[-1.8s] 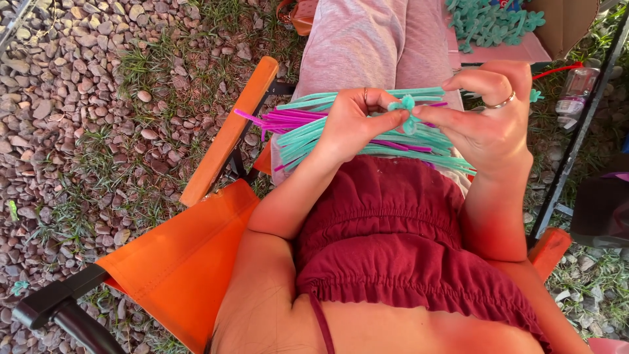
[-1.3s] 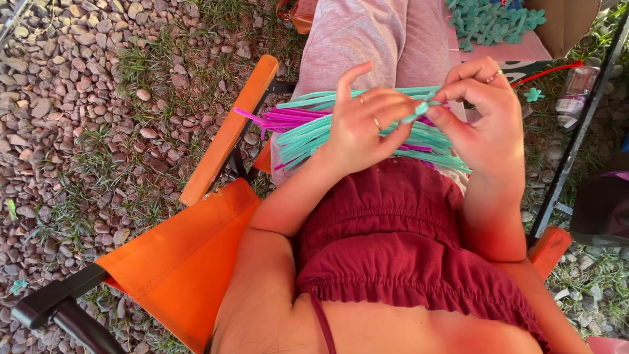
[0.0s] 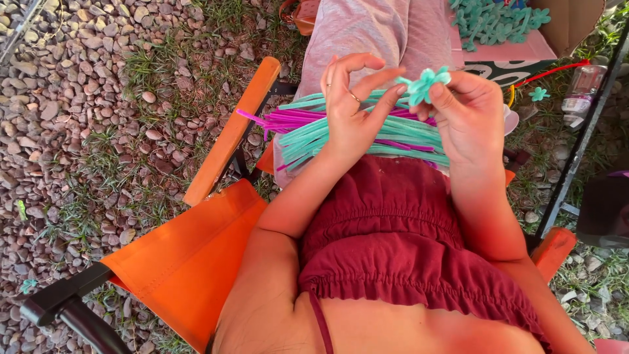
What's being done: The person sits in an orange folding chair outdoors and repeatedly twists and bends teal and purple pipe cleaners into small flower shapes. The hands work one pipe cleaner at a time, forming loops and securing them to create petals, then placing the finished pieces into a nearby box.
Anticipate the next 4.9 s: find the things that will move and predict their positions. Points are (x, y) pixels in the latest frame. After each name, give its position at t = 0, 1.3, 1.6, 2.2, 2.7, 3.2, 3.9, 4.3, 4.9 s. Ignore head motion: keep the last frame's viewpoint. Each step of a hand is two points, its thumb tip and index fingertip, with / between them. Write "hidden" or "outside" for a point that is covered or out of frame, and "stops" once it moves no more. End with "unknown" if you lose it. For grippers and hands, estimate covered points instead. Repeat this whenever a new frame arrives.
teal pipe cleaner flower: (427, 85) (412, 133) (408, 128) (402, 114) (406, 155) (403, 108) (482, 93) (505, 12) hidden
left hand: (403, 88)/(401, 70) (409, 136)/(409, 126) (407, 133)/(403, 123) (400, 118)/(405, 114) (406, 161)/(409, 144) (402, 119)/(406, 105) (379, 129)/(377, 105) (370, 129)/(379, 111) (382, 99)/(386, 94)
right hand: (433, 89)/(424, 86) (435, 127)/(430, 129) (425, 123)/(426, 122) (424, 101)/(425, 106) (410, 148)/(413, 150) (404, 119)/(409, 96) (497, 89)/(495, 83) (531, 55)/(542, 41) (444, 89)/(429, 89)

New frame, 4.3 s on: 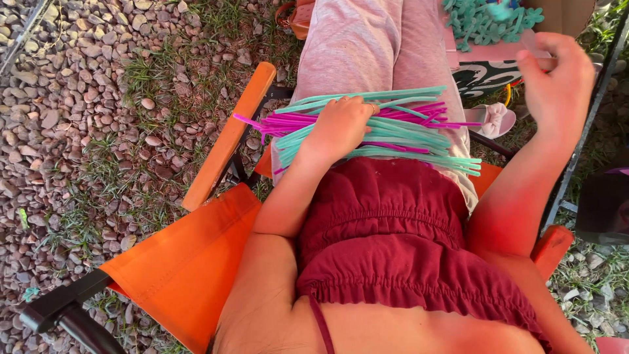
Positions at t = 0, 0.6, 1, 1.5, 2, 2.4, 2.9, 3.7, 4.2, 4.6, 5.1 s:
teal pipe cleaner: hidden (391, 95) (427, 69) (392, 77) (361, 98) (387, 88) (389, 94) (414, 96) (424, 96) (414, 99) (422, 106)
left hand: (367, 131)/(375, 113) (378, 101)/(382, 95) (367, 97)/(373, 98) (308, 97)/(314, 98) (307, 97)/(293, 80) (388, 95)/(381, 62) (378, 93)/(382, 85) (392, 104)/(397, 90) (406, 112)/(410, 106) (402, 112)/(404, 100) (408, 119)/(413, 118)
right hand: (526, 54)/(536, 40) (440, 90)/(425, 90) (524, 56)/(515, 62) (466, 89)/(461, 91) (417, 99)/(416, 93) (414, 93)/(411, 89) (402, 102)/(406, 100) (426, 105)/(422, 102) (426, 96)/(427, 99) (411, 100)/(417, 102) (423, 109)/(424, 110)

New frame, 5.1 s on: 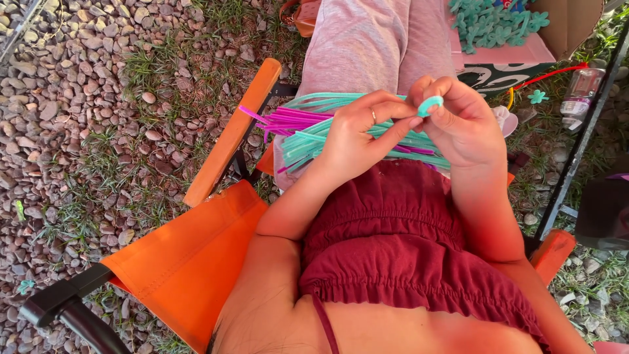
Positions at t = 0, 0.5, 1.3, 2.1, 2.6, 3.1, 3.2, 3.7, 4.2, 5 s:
teal pipe cleaner: (429, 105) (415, 102) (429, 106) (440, 157) (472, 110) (596, 158) (459, 125) (423, 128) (430, 103) (436, 95)
left hand: (415, 118)/(420, 116) (407, 111)/(400, 119) (414, 117)/(410, 122) (430, 160)/(427, 163) (449, 120)/(454, 105) (411, 134)/(417, 101) (429, 149)/(425, 101) (416, 130)/(425, 120) (419, 118)/(416, 107) (414, 116)/(418, 107)
right hand: (430, 108)/(431, 109) (429, 98)/(428, 106) (431, 100)/(437, 113) (441, 152)/(442, 150) (443, 128)/(441, 105) (547, 148)/(555, 143) (487, 143)/(493, 137) (440, 130)/(441, 128) (450, 96)/(456, 100) (457, 103)/(449, 86)

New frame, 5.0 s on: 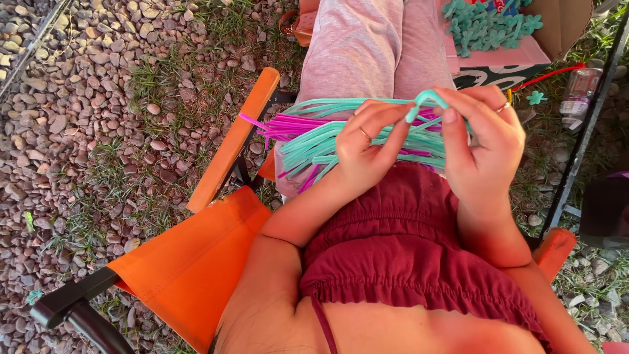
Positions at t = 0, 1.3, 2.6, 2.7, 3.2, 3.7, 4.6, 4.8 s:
teal pipe cleaner: (427, 98) (429, 111) (461, 149) (458, 139) (455, 134) (479, 120) (443, 91) (443, 90)
left hand: (407, 120)/(410, 111) (430, 119)/(426, 125) (449, 143)/(456, 139) (450, 144)/(454, 139) (456, 141)/(445, 147) (470, 123)/(474, 116) (438, 97)/(438, 88) (433, 94)/(433, 88)
right hand: (447, 106)/(439, 90) (452, 104)/(456, 105) (462, 140)/(474, 138) (486, 142)/(480, 128) (466, 130)/(467, 133) (499, 127)/(498, 110) (457, 95)/(456, 90) (457, 94)/(460, 89)

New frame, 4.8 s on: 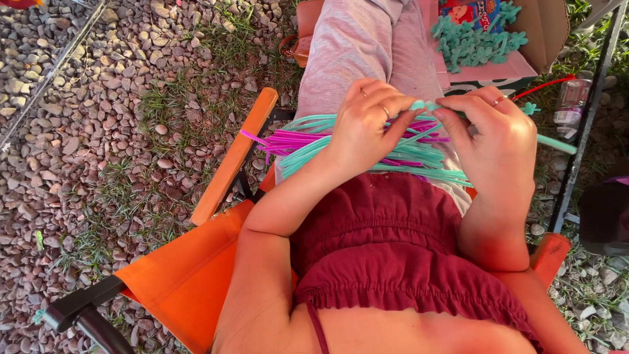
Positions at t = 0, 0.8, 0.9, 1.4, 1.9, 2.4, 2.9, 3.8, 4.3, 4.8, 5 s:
teal pipe cleaner: (428, 105) (435, 94) (434, 92) (424, 94) (415, 102) (422, 128) (433, 133) (425, 163) (424, 161) (424, 163) (421, 173)
left hand: (418, 109)/(418, 104) (420, 109)/(424, 104) (417, 107)/(422, 99) (416, 102)/(422, 95) (415, 110)/(415, 103) (428, 135)/(423, 132) (428, 131)/(430, 137) (425, 158)/(424, 160) (427, 168)/(416, 164) (422, 167)/(418, 171) (421, 175)/(422, 174)
right hand: (441, 108)/(444, 104) (452, 90)/(449, 90) (452, 91)/(443, 84) (427, 96)/(431, 94) (435, 109)/(428, 101) (438, 114)/(447, 126) (449, 116)/(451, 126) (438, 151)/(435, 151) (434, 160)/(438, 157) (439, 156)/(436, 146) (432, 158)/(430, 163)

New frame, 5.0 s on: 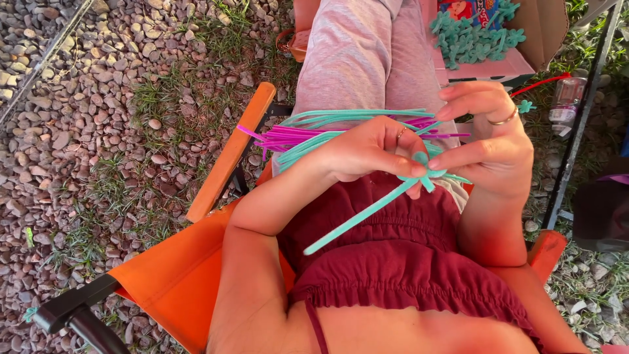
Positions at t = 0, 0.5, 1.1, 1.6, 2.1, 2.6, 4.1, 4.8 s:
teal pipe cleaner: (423, 171) (429, 158) (406, 82) (418, 91) (420, 89) (410, 86) stops
left hand: (422, 174)/(423, 172) (418, 154)/(406, 162) (400, 83)/(401, 83) (411, 94)/(408, 90) (414, 98)/(411, 91) (415, 97)/(414, 94) (413, 92)/(406, 97) (417, 95)/(413, 97)
right hand: (433, 157)/(431, 162) (424, 156)/(431, 156) (414, 107)/(420, 113) (442, 97)/(460, 95) (426, 100)/(433, 101) (426, 91)/(422, 104) (426, 97)/(427, 99) (422, 96)/(425, 100)

